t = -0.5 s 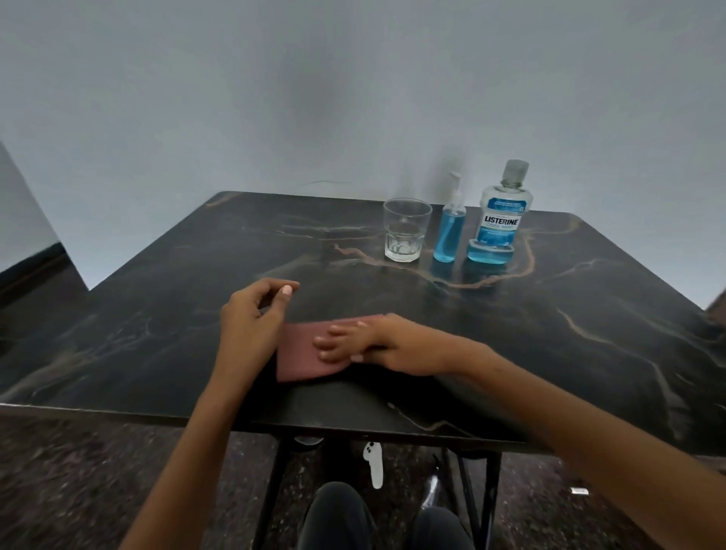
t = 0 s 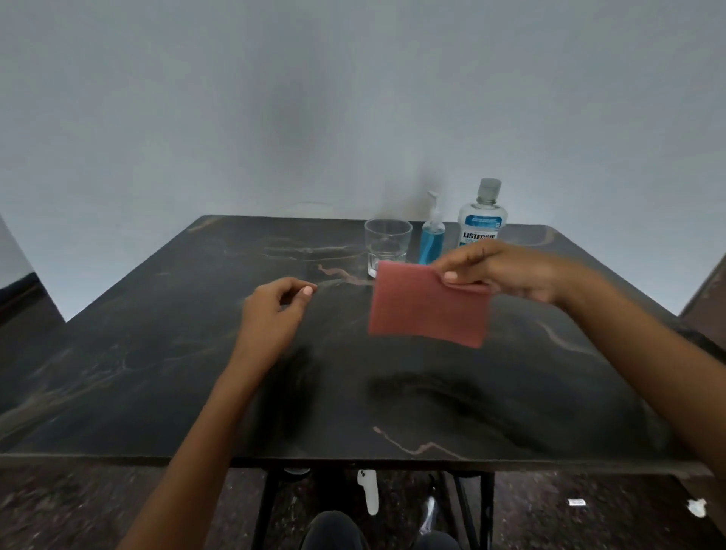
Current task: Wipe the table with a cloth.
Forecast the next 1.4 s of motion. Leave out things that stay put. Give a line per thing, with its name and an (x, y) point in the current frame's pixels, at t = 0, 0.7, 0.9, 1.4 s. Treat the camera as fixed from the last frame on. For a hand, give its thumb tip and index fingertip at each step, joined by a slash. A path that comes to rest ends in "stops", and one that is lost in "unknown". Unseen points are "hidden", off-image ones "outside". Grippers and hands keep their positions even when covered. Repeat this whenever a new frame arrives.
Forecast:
pink folded cloth: (430, 304) (319, 284) (320, 283) (328, 273)
left hand: (307, 288)/(317, 288) (322, 301)/(318, 282) (321, 307)/(321, 293) (318, 293)/(322, 281)
right hand: (446, 286)/(425, 277) (331, 305)/(323, 286) (331, 304)/(323, 283) (329, 291)/(330, 273)

